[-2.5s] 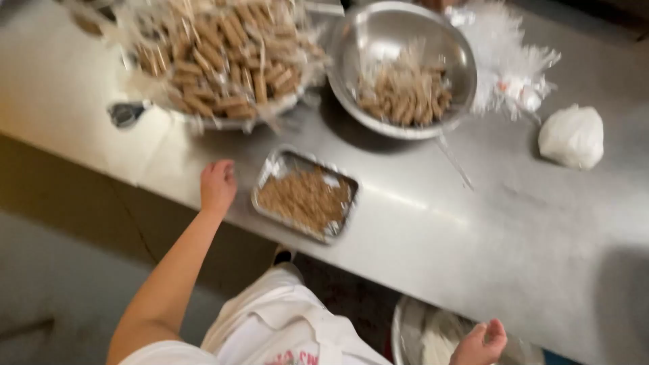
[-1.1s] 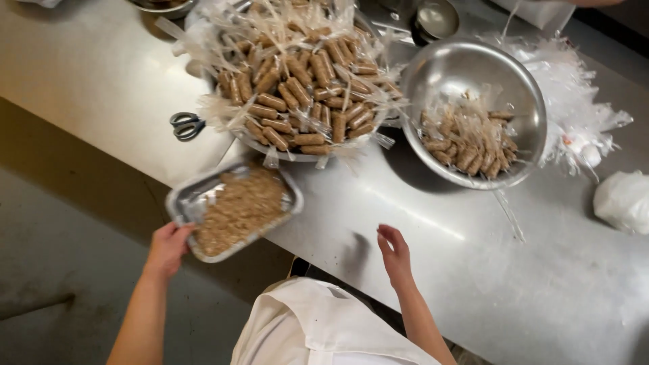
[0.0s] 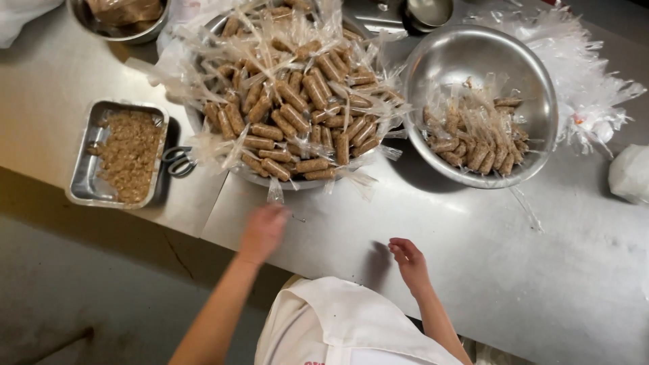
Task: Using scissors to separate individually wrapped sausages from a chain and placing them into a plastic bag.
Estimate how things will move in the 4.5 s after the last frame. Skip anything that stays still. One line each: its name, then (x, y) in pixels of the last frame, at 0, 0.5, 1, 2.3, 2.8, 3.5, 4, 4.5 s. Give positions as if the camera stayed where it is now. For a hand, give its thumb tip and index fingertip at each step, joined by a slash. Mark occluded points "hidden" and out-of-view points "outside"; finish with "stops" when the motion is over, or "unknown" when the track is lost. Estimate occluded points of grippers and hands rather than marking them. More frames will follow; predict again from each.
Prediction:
large steel bowl heaped with wrapped sausages: (289, 96) (289, 96) (283, 90) (463, 281) (488, 284) (532, 289) stops
white plastic bag with wrapper scraps: (182, 35) (182, 35) (182, 35) (182, 35) (182, 35) (317, 141) (334, 232) (350, 211)
left hand: (286, 219)/(287, 211) (203, 198)/(200, 188) (177, 102)/(197, 101) (400, 270)/(389, 257) (333, 175)/(334, 161) (342, 185)/(355, 173) (302, 242)/(307, 228) (365, 167)/(356, 155)
right hand: (394, 247)/(391, 241) (374, 214)/(366, 210) (357, 149)/(362, 157) outside unknown

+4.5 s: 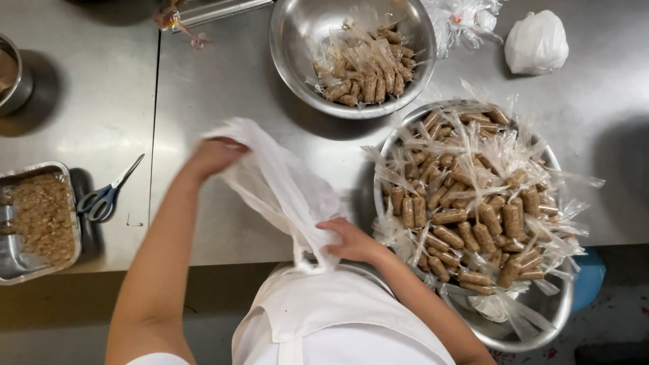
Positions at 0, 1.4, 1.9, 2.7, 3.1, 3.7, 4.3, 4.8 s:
white plastic bag with wrapper scraps: (284, 193) (291, 198) (304, 194) (309, 195) (278, 211) (267, 190) hidden hidden
left hand: (251, 146)/(244, 139) (251, 180)/(262, 167) (261, 190)/(268, 173) (264, 185)/(267, 165) (273, 187)/(282, 143) (274, 170)/(282, 153) (391, 183)/(387, 158) unknown
right hand: (331, 241)/(322, 214) (320, 210)/(323, 202) (319, 209)/(315, 201) (345, 222)/(348, 212) (317, 174)/(328, 164) (298, 217)/(300, 199) outside outside

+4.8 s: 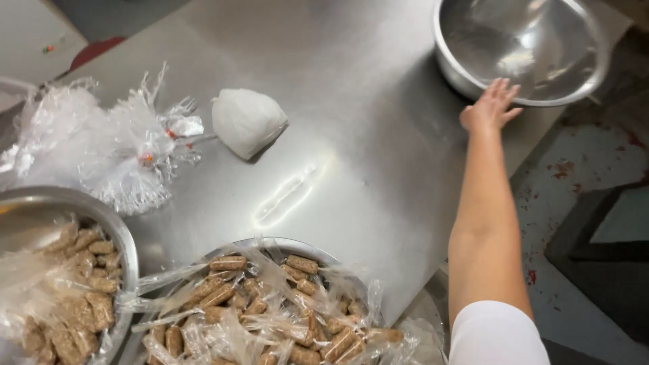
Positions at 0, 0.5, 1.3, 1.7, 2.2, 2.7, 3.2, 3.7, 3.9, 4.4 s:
smaller deep steel bowl: (520, 46) (432, 98) (309, 163) stops
right hand: (467, 109)/(496, 83) (382, 156)/(371, 144) outside outside outside outside outside outside outside outside

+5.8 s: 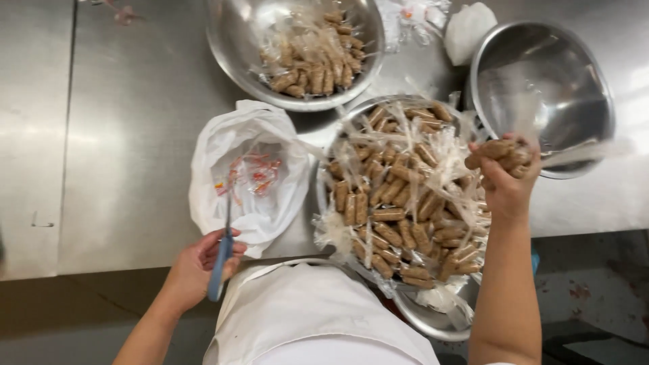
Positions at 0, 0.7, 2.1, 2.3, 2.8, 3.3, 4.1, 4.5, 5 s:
blue-handled scissors: (225, 243) (217, 243) (217, 241) (220, 241) (214, 237) (213, 246) (215, 239) (212, 235) (209, 234)
bunch of wrapped sausages: (502, 155) (278, 197) (275, 197) (276, 199) (267, 205) (291, 166) (283, 175) (287, 181) (282, 187)
left hand: (240, 260)/(240, 236) (215, 266)/(212, 260) (214, 266)/(215, 265) (214, 265)/(216, 262) (208, 258)/(215, 255) (215, 268)/(212, 281) (218, 258)/(221, 265) (216, 251)/(220, 260) (208, 250)/(220, 259)
right hand: (476, 162)/(497, 142) (263, 217)/(267, 191) (276, 207)/(272, 189) (279, 205)/(273, 189) (271, 203)/(259, 192) (279, 158)/(287, 149) (273, 169)/(283, 159) (279, 171)/(282, 166) (271, 178)/(277, 174)

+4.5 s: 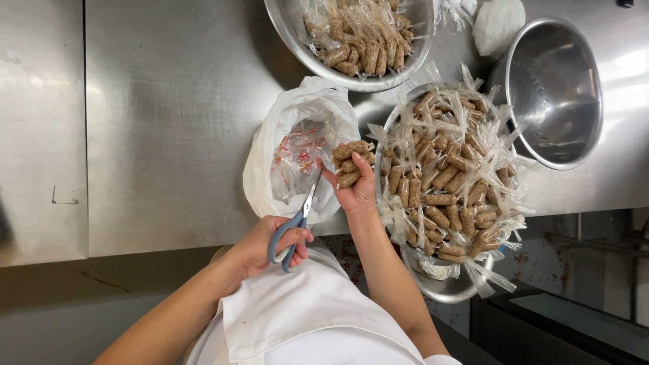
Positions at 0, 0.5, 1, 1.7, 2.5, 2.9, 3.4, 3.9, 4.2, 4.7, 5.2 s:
blue-handled scissors: (301, 217) (301, 216) (300, 222) (282, 226) (277, 216) (279, 220) (279, 215) (272, 208) (278, 202) (299, 190) (289, 194)
bunch of wrapped sausages: (351, 162) (346, 168) (348, 169) (331, 177) (339, 171) (325, 180) (316, 184) (499, 129) (534, 86) stops
bunch of wrapped sausages: hidden hidden hidden hidden hidden hidden hidden hidden hidden (508, 165) (542, 146)
left hand: (309, 232)/(309, 241) (306, 232)/(311, 241) (305, 241)/(306, 248) (286, 245)/(282, 251) (282, 236)/(279, 243) (280, 246)/(275, 244) (280, 238)/(278, 238) (279, 222)/(279, 227) (286, 219)/(284, 220) (306, 208)/(304, 209) (299, 211)/(296, 211)
right hand: (353, 153)/(354, 148) (345, 159)/(349, 155) (347, 162)/(350, 158) (317, 182)/(327, 163) (328, 167)/(335, 165) (311, 195)/(312, 173) (314, 195)/(311, 175) (521, 122)/(523, 124) (545, 145)/(549, 150) (515, 170)/(506, 159) (534, 157)/(536, 152)

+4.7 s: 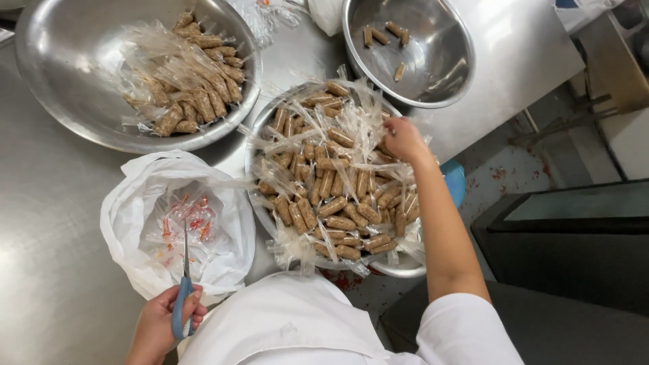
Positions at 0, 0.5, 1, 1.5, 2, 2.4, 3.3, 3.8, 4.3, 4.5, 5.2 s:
blue-handled scissors: (186, 280) (176, 290) (176, 301) (174, 301) (181, 302) (180, 299) (194, 315) (194, 317) (195, 323) (202, 316) (195, 313)
bunch of wrapped sausages: (388, 137) (385, 120) (336, 125) (341, 132) (391, 126) (371, 205) (221, 240) (223, 248) (225, 251) (224, 252) (226, 243)
left hand: (199, 295)/(203, 293) (192, 302)/(195, 300) (192, 312)/(197, 311) (192, 315)/(195, 310) (197, 318)/(200, 314) (200, 320)/(197, 297) (204, 341)/(193, 342) (201, 338)/(194, 344) (206, 348)/(200, 355) (212, 340)/(206, 340) (204, 340)/(204, 336)
right hand: (395, 139)/(386, 131) (383, 133)/(385, 126) (347, 137)/(335, 127) (342, 148)/(340, 141) (383, 128)/(390, 116) (372, 213)/(375, 184) (222, 267)/(210, 244) (227, 271)/(216, 249) (227, 275)/(219, 255) (225, 278)/(217, 257) (230, 262)/(221, 240)

